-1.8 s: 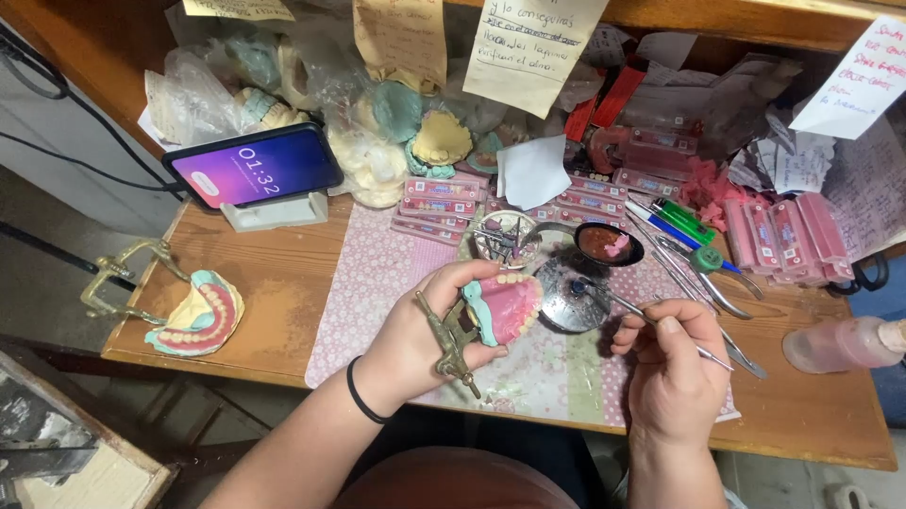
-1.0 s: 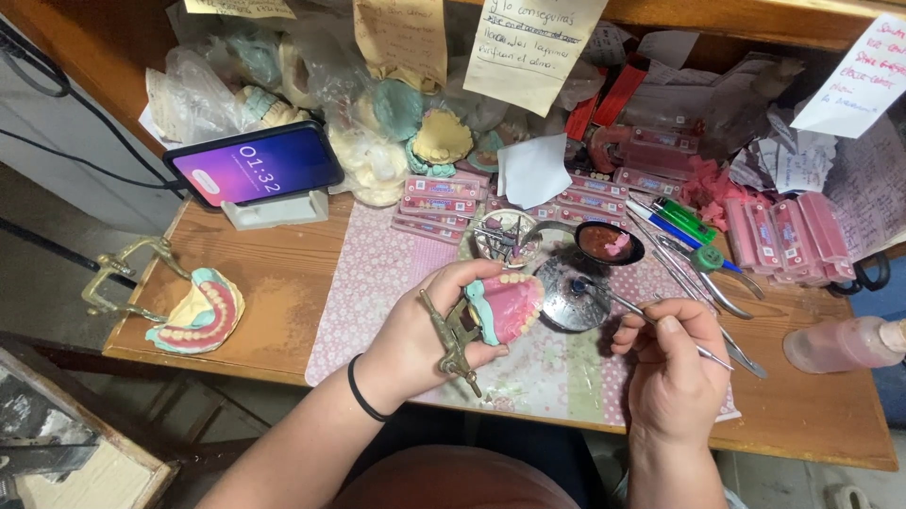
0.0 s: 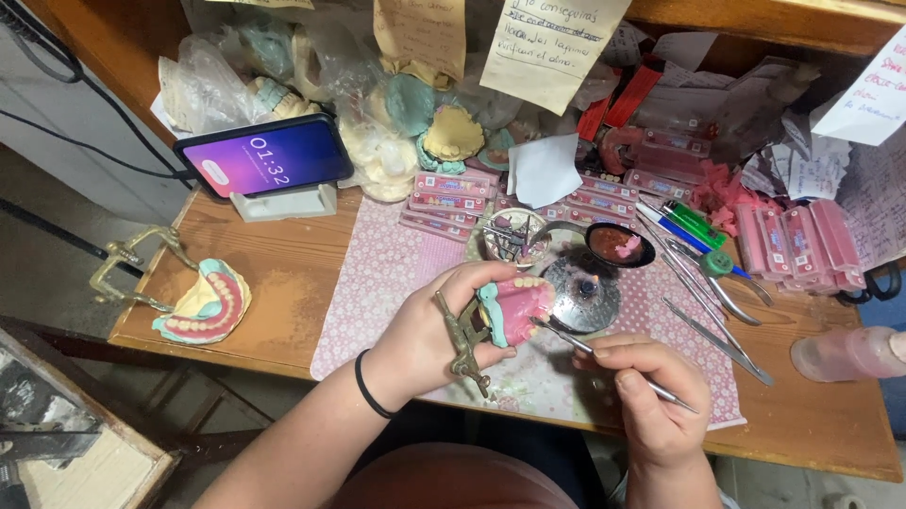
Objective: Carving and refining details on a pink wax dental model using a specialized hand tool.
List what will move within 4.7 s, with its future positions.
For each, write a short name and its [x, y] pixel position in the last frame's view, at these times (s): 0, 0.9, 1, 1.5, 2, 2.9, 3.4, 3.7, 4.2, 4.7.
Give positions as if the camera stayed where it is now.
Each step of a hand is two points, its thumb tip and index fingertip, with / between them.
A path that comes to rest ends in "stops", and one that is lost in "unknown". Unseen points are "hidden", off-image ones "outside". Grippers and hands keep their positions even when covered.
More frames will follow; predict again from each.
metal wax carving tool: [614, 365] [624, 360] [620, 361] [627, 357] [621, 352] [622, 353] [633, 354] [633, 357] [615, 369] [693, 304]
right hand: [623, 375]/[600, 360] [635, 373]/[611, 354] [629, 375]/[604, 356] [641, 370]/[620, 352] [631, 366]/[611, 348] [634, 368]/[615, 349] [649, 369]/[630, 350] [648, 368]/[630, 350] [623, 378]/[601, 361] [709, 300]/[689, 294]

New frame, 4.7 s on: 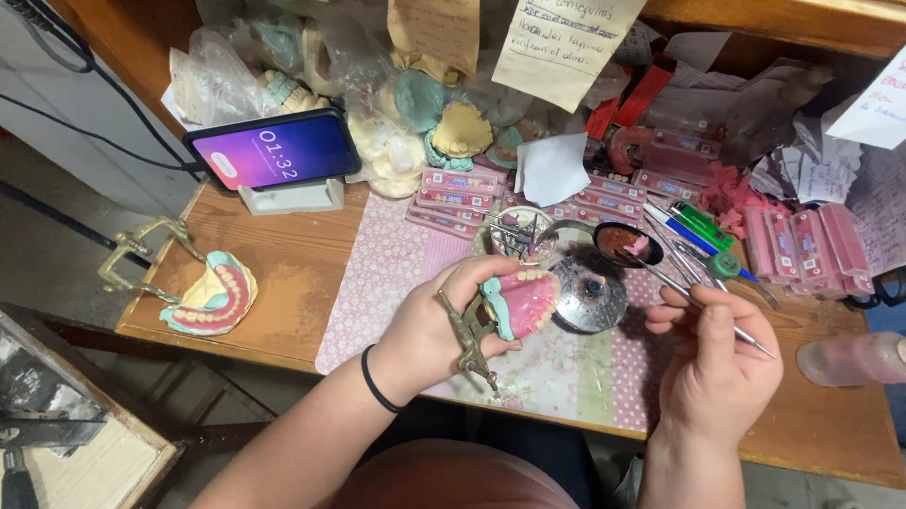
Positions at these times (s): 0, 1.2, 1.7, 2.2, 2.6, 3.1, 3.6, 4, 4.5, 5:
metal wax carving tool: [702, 305] [625, 353] [622, 360] [686, 342] [699, 307] [619, 351] [611, 357] [624, 346] [627, 351] [612, 362]
left hand: [517, 351]/[512, 267] [501, 338]/[514, 265] [494, 340]/[512, 264] [503, 339]/[512, 262] [502, 342]/[513, 263] [501, 346]/[515, 265] [512, 344]/[515, 267] [509, 346]/[513, 263] [509, 347]/[513, 264] [518, 345]/[510, 264]
right hand: [719, 302]/[698, 296] [640, 368]/[622, 350] [640, 376]/[620, 357] [684, 343]/[665, 331] [717, 301]/[693, 293] [636, 363]/[616, 346] [629, 371]/[608, 352] [637, 365]/[622, 344] [646, 369]/[628, 347] [627, 381]/[607, 364]

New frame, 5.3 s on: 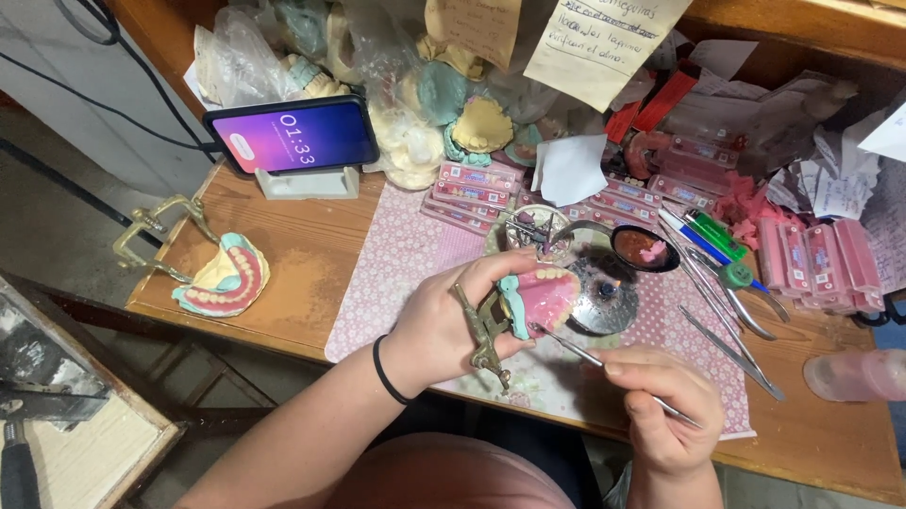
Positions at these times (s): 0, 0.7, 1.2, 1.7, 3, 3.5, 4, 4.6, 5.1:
metal wax carving tool: [617, 375] [714, 317] [630, 367] [618, 373] [684, 337] [687, 339] [686, 338] [711, 318] [633, 371]
right hand: [631, 393]/[608, 374] [733, 314]/[710, 305] [644, 382]/[621, 363] [630, 390]/[607, 371] [691, 331]/[681, 326] [693, 332]/[682, 328] [693, 332]/[683, 327] [723, 311]/[702, 304] [647, 387]/[629, 370]

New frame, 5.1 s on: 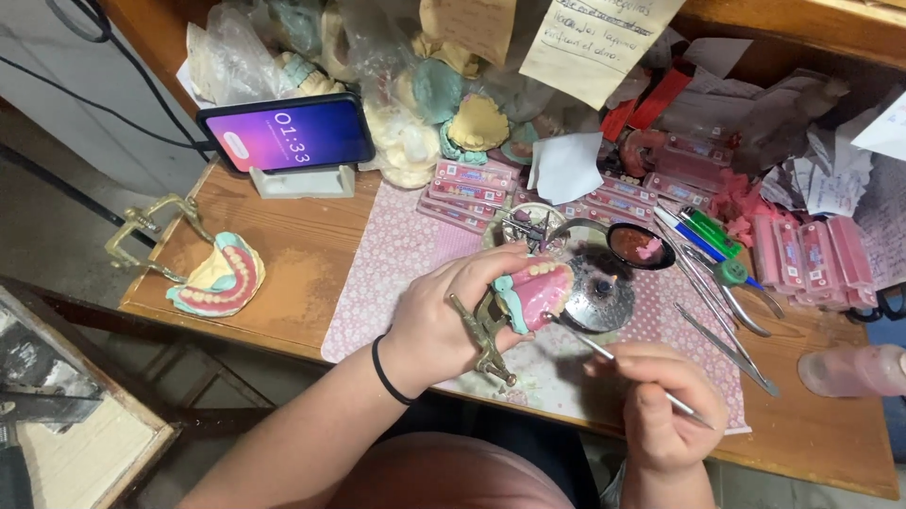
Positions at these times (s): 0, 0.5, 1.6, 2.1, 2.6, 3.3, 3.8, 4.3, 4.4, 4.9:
pink wax upper denture model on brass articulator: [520, 301] [517, 299] [513, 297] [513, 297] [516, 299] [517, 302] [518, 302] [513, 295] [510, 291] [528, 283]
metal wax carving tool: [628, 369] [615, 376] [606, 378] [600, 381] [600, 378] [617, 360] [598, 378] [677, 352] [681, 335] [681, 332]
left hand: [527, 332]/[524, 260] [530, 338]/[519, 253] [528, 345]/[513, 251] [528, 346]/[511, 252] [531, 347]/[516, 254] [530, 342]/[519, 257] [529, 345]/[521, 257] [526, 340]/[507, 249] [528, 335]/[507, 246] [557, 337]/[521, 240]
right hand: [643, 385]/[624, 369] [625, 395]/[605, 371] [614, 409]/[593, 378] [607, 410]/[588, 378] [603, 405]/[585, 374] [622, 378]/[610, 353] [601, 401]/[584, 370] [696, 349]/[663, 343] [691, 325]/[675, 327] [693, 324]/[675, 321]

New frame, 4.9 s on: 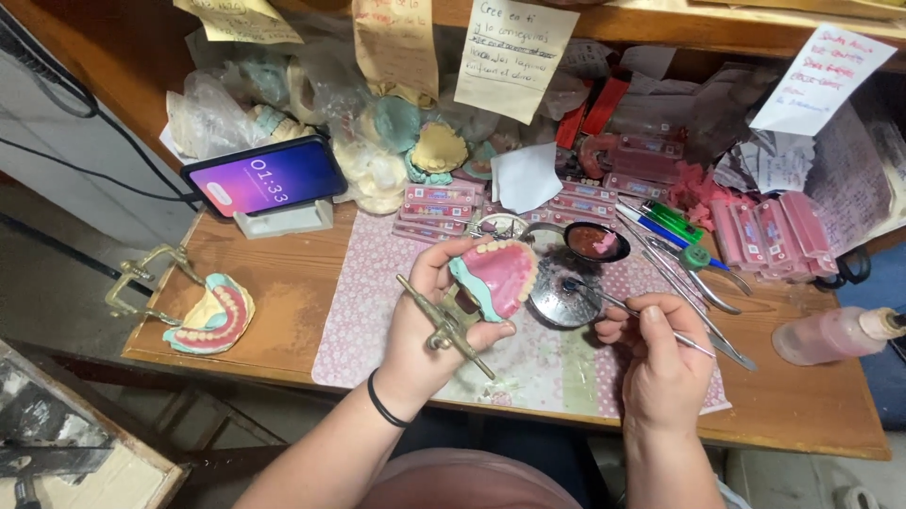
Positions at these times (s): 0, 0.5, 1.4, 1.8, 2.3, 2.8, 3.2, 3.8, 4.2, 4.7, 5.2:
metal wax carving tool: [640, 317] [643, 319] [644, 319] [643, 318] [578, 358] [577, 355] [584, 356] [580, 368] [576, 387] [594, 354] [588, 362]
right hand: [649, 308]/[634, 307] [652, 311]/[636, 310] [653, 311]/[636, 309] [650, 311]/[636, 309] [588, 370]/[568, 351] [587, 368]/[567, 347] [596, 366]/[575, 351] [586, 383]/[569, 361] [573, 395]/[555, 370] [610, 367]/[585, 354] [592, 365]/[571, 346]

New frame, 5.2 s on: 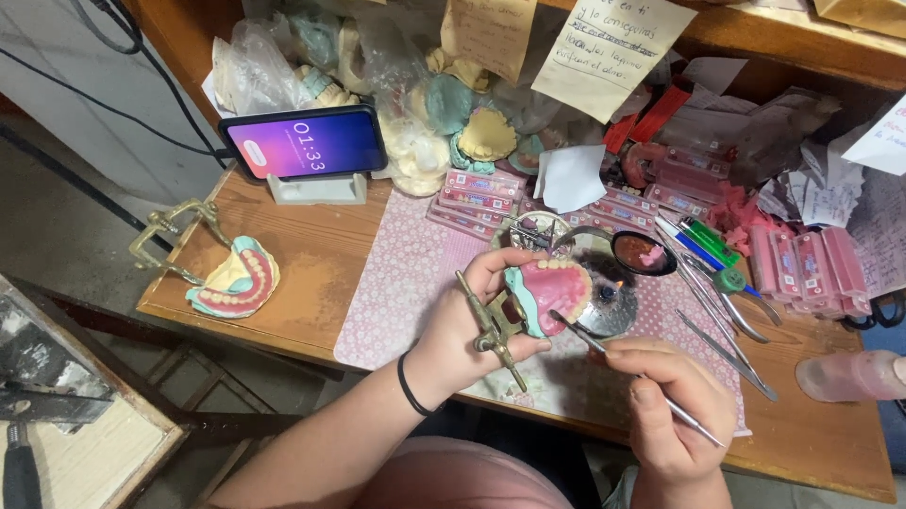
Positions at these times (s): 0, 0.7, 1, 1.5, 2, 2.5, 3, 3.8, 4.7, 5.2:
metal wax carving tool: [636, 379] [634, 369] [633, 372] [717, 312] [700, 345] [623, 361] [632, 359] [629, 352] [639, 345] [629, 359]
left hand: [548, 351]/[533, 261] [548, 350]/[526, 261] [546, 349]/[522, 259] [548, 343]/[518, 255] [546, 344]/[516, 256] [544, 344]/[514, 257] [544, 345]/[516, 260] [543, 353]/[521, 266] stops
right hand: [642, 382]/[616, 360] [650, 373]/[622, 358] [646, 381]/[619, 368] [734, 305]/[711, 301] [721, 335]/[689, 332] [642, 371]/[618, 357] [650, 367]/[628, 351] [653, 361]/[630, 351] [669, 347]/[645, 344] [649, 372]/[629, 354]

